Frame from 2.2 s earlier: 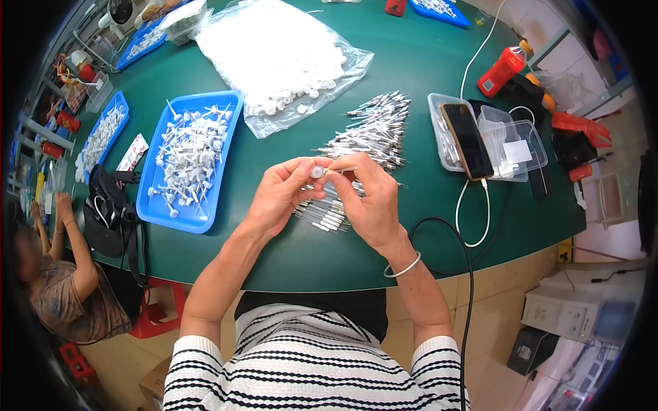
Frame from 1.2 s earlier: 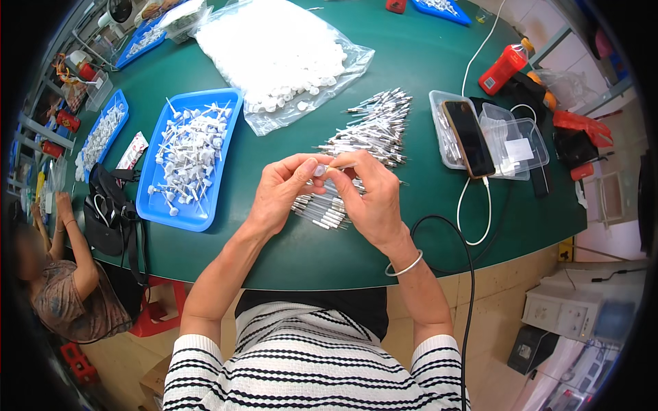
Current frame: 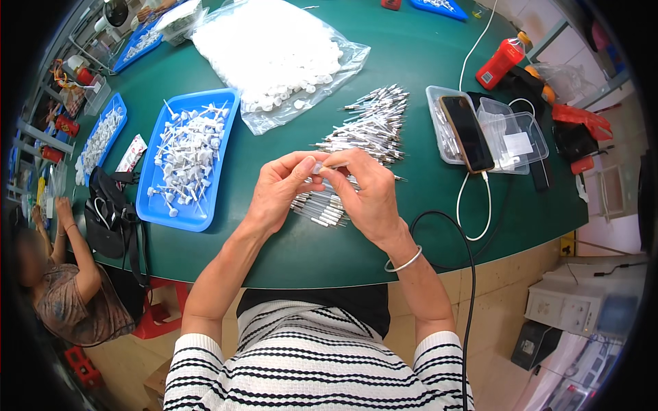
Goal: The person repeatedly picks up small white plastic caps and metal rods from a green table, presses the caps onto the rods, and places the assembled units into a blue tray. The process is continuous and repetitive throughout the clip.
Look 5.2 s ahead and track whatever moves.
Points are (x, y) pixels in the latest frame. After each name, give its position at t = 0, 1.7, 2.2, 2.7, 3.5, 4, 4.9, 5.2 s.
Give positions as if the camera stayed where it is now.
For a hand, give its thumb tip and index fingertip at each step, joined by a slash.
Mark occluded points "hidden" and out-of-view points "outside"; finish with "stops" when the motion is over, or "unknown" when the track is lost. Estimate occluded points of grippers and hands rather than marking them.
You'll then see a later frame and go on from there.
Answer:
small white plastic cap: (317, 169) (323, 162) (323, 162) (325, 162) (326, 157) (324, 160) (340, 142) (346, 144)
left hand: (311, 159)/(326, 158) (314, 170)/(318, 156) (317, 170)/(318, 156) (320, 170)/(321, 153) (320, 176)/(317, 149) (311, 171)/(310, 159) (262, 129)/(277, 133) (165, 30)/(186, 15)
right hand: (327, 172)/(330, 164) (330, 170)/(332, 173) (331, 169)/(331, 164) (332, 169)/(333, 170) (330, 166)/(324, 162) (328, 169)/(325, 163) (343, 153)/(339, 146) (347, 154)/(344, 149)

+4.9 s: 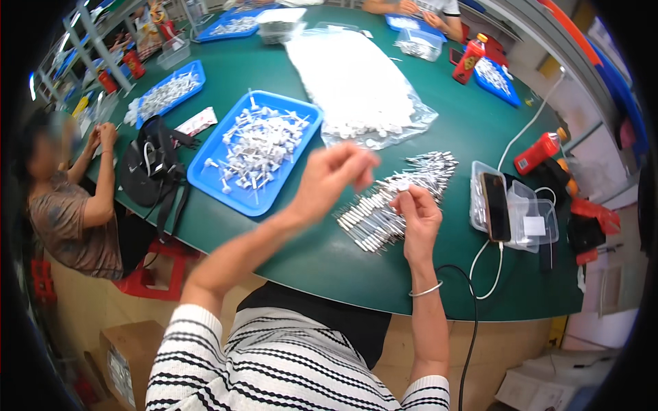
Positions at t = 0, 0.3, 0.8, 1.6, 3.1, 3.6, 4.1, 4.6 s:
small white plastic cap: (403, 186) (407, 189) (414, 185) (391, 197) (380, 201) stops
left hand: (364, 152)/(371, 160) (316, 35)/(334, 32) (394, 150)/(396, 156) (382, 196)/(382, 189) (367, 201)/(369, 196) (371, 198)/(370, 198) (372, 198)/(372, 190) (371, 200)/(367, 196)
right hand: (403, 195)/(401, 189) (406, 198)/(404, 193) (413, 195)/(413, 190) (387, 208)/(391, 202) (377, 209)/(382, 202) stops

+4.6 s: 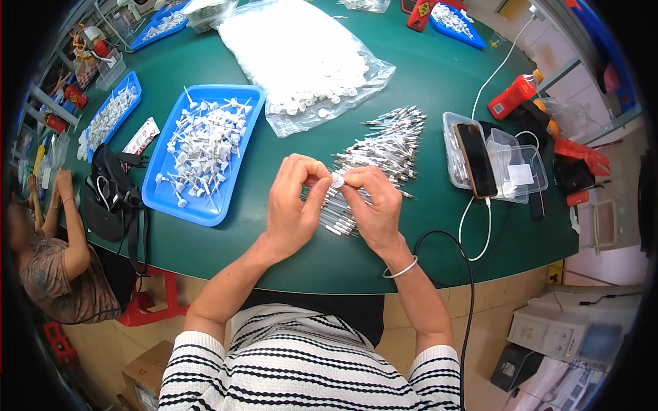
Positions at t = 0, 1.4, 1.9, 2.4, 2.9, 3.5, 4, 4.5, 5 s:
small white plastic cap: hidden hidden hidden hidden hidden hidden (343, 143) (344, 184) (342, 178)
thin metal rod with white sleeve: hidden hidden hidden hidden hidden (401, 196) (409, 180) (380, 155) (377, 165)
left hand: (329, 181)/(324, 178) (330, 181)/(325, 175) (324, 172)/(326, 178) (328, 181)/(326, 189) (201, 120)/(199, 121) (309, 114)/(307, 110) (339, 144)/(337, 142) (339, 183)/(346, 175) (335, 178)/(343, 168)
right hand: (341, 186)/(347, 182) (339, 188)/(347, 184) (333, 194)/(341, 189) (336, 195)/(342, 190) (427, 163)/(425, 156) (415, 204)/(418, 205) (408, 193)/(408, 185) (380, 163)/(377, 159) (367, 172)/(367, 165)

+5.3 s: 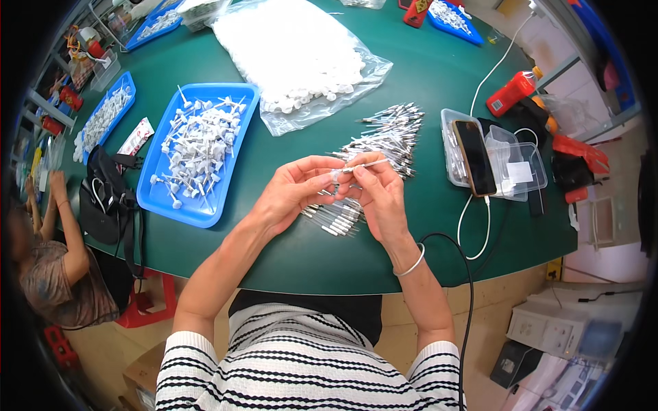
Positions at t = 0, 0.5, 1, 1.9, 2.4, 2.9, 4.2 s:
thin metal rod with white sleeve: (364, 165) (361, 168) (358, 170) (359, 177) (357, 178) (355, 178) (352, 181)
left hand: (330, 176)/(340, 165) (326, 171)/(335, 161) (316, 157)/(327, 154) (316, 160)/(330, 163) stops
right hand: (359, 170)/(353, 164) (358, 171)/(348, 165) (353, 175)/(345, 166) (348, 180)/(350, 171) (348, 180)/(349, 172) stops

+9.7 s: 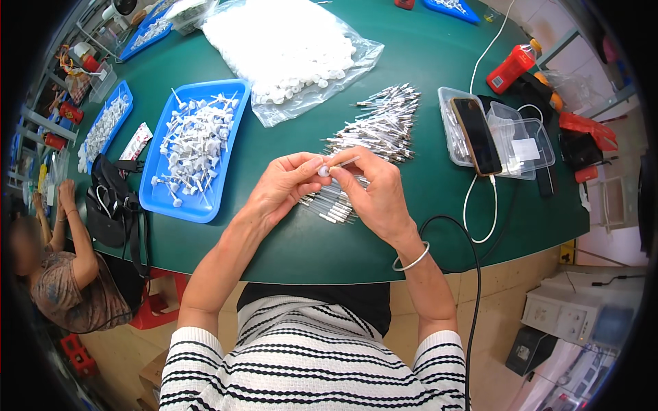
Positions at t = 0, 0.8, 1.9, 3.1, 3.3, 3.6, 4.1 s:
small white plastic cap: (324, 171) (322, 166) (328, 163) (331, 167) (331, 161) stops
left hand: (318, 158)/(326, 161) (316, 156)/(323, 158) (318, 168)/(321, 155) (325, 178)/(326, 163) (326, 173)/(326, 154) (322, 169)/(322, 152) (318, 167)/(319, 161)

